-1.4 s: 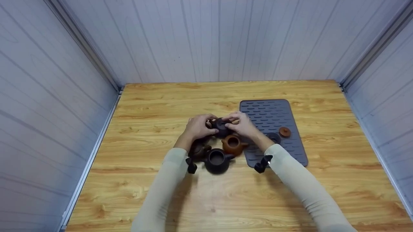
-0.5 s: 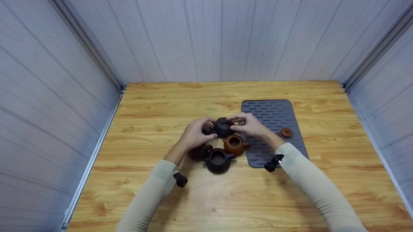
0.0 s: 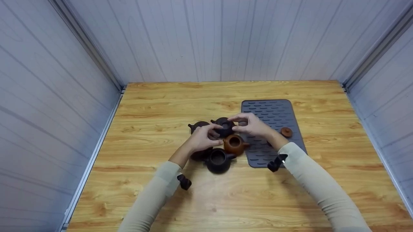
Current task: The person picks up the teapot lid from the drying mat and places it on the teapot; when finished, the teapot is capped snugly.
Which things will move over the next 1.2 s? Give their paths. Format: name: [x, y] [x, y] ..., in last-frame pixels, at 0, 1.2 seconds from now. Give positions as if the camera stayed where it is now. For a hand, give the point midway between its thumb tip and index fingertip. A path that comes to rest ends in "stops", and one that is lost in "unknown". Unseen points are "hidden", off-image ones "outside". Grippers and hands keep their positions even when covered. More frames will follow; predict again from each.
left hand: [221, 134] [230, 139]
right hand: [228, 123] [250, 125]

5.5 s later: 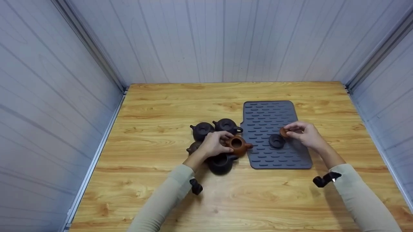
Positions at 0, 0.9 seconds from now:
orange-brown clay teapot lid: [284, 132] [268, 137]
right hand: [283, 129] [266, 134]

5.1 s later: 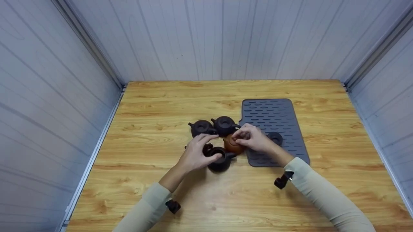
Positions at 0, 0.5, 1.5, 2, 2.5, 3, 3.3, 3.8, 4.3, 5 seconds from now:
left hand: [217, 144] [207, 155] [210, 158] stops
right hand: [232, 138] [232, 136] [235, 139] [239, 137] [249, 134] [264, 131] [271, 132] [272, 136] stops

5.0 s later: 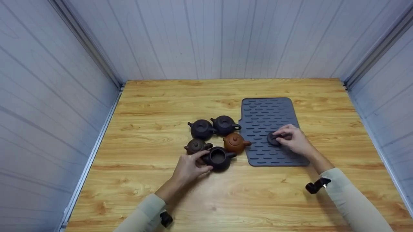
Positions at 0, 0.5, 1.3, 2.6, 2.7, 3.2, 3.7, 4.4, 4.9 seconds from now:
dark clay teapot lid: [274, 139] [271, 138] [254, 137] [223, 148] [222, 148] [218, 154] stops
right hand: [272, 136] [269, 136] [251, 135] [220, 146] [219, 146] [216, 153] [216, 155] [215, 154] [218, 151]

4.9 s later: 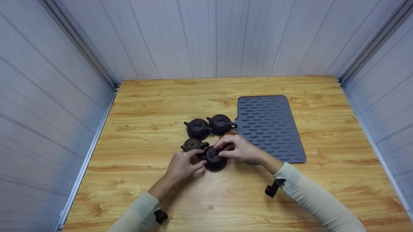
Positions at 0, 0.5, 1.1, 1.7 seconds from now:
left hand: [203, 155] [195, 143] [188, 130] [179, 137]
right hand: [214, 150] [220, 145] [236, 133] [257, 132]

